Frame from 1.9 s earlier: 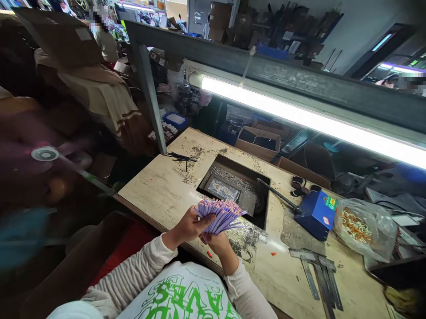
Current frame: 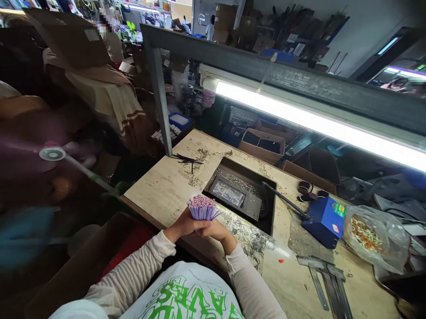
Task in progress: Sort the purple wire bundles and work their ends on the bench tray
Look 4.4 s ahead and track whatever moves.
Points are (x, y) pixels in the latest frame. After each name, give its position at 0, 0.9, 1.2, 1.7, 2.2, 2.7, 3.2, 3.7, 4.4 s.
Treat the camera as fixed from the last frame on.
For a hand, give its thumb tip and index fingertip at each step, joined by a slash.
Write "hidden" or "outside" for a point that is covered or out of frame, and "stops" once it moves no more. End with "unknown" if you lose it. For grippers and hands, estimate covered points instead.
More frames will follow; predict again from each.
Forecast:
purple wire bundle: (202, 210) (208, 216) (208, 216) (202, 212) (196, 208) (205, 209) (213, 216) (199, 210) (202, 218)
left hand: (211, 225)/(210, 219) (215, 230)/(216, 217) (215, 231)/(215, 217) (213, 225)/(212, 215) (201, 221)/(203, 207) (216, 226)/(215, 205) (222, 238)/(219, 212) (209, 215)/(207, 207) (208, 224)/(209, 224)
right hand: (196, 234)/(195, 232) (211, 218)/(204, 208) (213, 216)/(204, 207) (195, 239)/(201, 192) (210, 222)/(220, 195) (195, 224)/(194, 213) (195, 236)/(195, 228) (198, 233)/(196, 222) (209, 224)/(196, 232)

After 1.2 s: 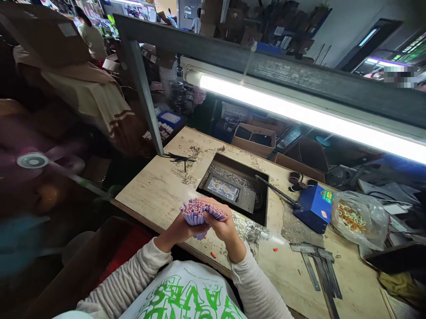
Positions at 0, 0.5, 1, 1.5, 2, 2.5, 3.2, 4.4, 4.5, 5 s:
purple wire bundle: (200, 214) (195, 210) (190, 206) (198, 207) (206, 213) (192, 208) (195, 216) (190, 201) (191, 203) (195, 206)
left hand: (209, 227)/(208, 214) (206, 222)/(206, 212) (195, 219)/(197, 205) (209, 223)/(208, 202) (215, 234)/(212, 209) (202, 212)/(200, 204) (202, 221)/(203, 222) (199, 203)/(199, 196) (200, 204)/(200, 196) (205, 209)/(204, 199)
right hand: (204, 213)/(195, 205) (189, 238)/(193, 190) (204, 219)/(213, 192) (190, 223)/(187, 211) (190, 234)/(189, 227) (192, 232)/(190, 220) (202, 222)/(190, 230) (204, 232)/(203, 220) (202, 234)/(199, 226) (208, 233)/(208, 223)

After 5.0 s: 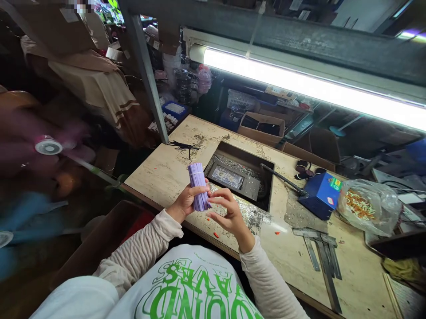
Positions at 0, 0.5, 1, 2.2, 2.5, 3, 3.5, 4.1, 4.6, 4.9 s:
purple wire bundle: (199, 187) (209, 190) (207, 197) (206, 194) (204, 197) (188, 182) (188, 184) (198, 188) (194, 185) (195, 182)
left hand: (209, 189)/(208, 181) (223, 201)/(217, 194) (216, 189)/(218, 184) (213, 193)/(217, 183) (212, 194)/(213, 183) (200, 188)/(196, 183) (201, 189)/(198, 183) (207, 189)/(207, 185) (202, 186)/(202, 182) (207, 185)/(202, 178)
right hand: (211, 210)/(212, 201) (201, 216)/(200, 193) (201, 222)/(201, 208) (203, 216)/(199, 200) (200, 204)/(199, 201) (212, 200)/(210, 198) (195, 203)/(198, 189) (194, 209)/(194, 202) (195, 206)/(194, 193) (196, 200)/(195, 191)

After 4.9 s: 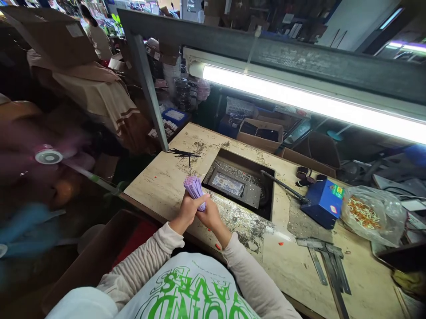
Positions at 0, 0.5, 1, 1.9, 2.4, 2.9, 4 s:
purple wire bundle: (195, 191) (198, 201) (192, 193) (189, 196) stops
T-shaped metal scraper: (313, 258) (313, 258) (313, 258) (313, 258) (320, 253) (295, 221) (221, 175)
left hand: (207, 196)/(202, 188) (205, 202)/(208, 195) (202, 197)/(199, 193) (199, 204)/(196, 195) unknown
right hand: (196, 210)/(195, 201) (197, 228)/(193, 221) (192, 208)/(196, 193) (204, 209)/(204, 193) (322, 276)/(326, 275) (309, 234)/(311, 234) (225, 174)/(223, 173)

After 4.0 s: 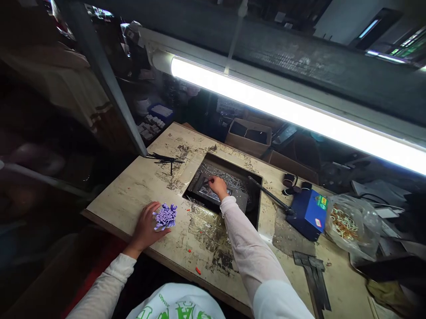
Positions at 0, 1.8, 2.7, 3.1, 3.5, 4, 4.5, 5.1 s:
purple wire bundle: (164, 217) (167, 215) (180, 212) (197, 206) (211, 188) (206, 185) stops
T-shaped metal scraper: (206, 184) (286, 260) (284, 271) stops
left hand: (168, 226)/(160, 205) (178, 225)/(176, 210) (186, 209)/(189, 207) (182, 206)/(182, 200) (156, 215)/(148, 202) stops
right hand: (211, 182)/(209, 180) (295, 281)/(300, 272) (200, 218)/(195, 215) (215, 204)/(213, 207) (216, 183)/(218, 184) (208, 180)/(212, 179) (205, 179)/(209, 178) (205, 178)/(209, 177)

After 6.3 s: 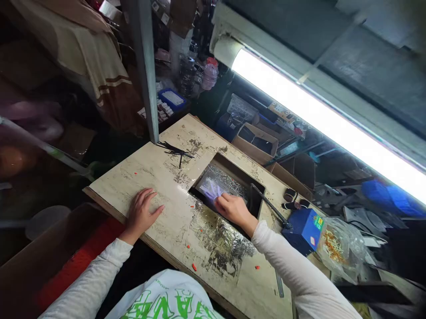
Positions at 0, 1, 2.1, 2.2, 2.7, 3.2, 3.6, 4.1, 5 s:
purple wire bundle: (212, 192) (184, 214) (192, 209) (194, 208) (227, 197) (222, 193) stops
left hand: (162, 204)/(159, 193) (195, 226)/(195, 213) (203, 209)/(204, 206) (206, 208)/(206, 204) (161, 207)/(157, 195) stops
right hand: (217, 205)/(219, 207) (203, 210)/(196, 213) (212, 218)/(205, 215) (215, 215)/(208, 216) (238, 193)/(237, 195) (227, 186)/(230, 186) (225, 185)/(228, 184) stops

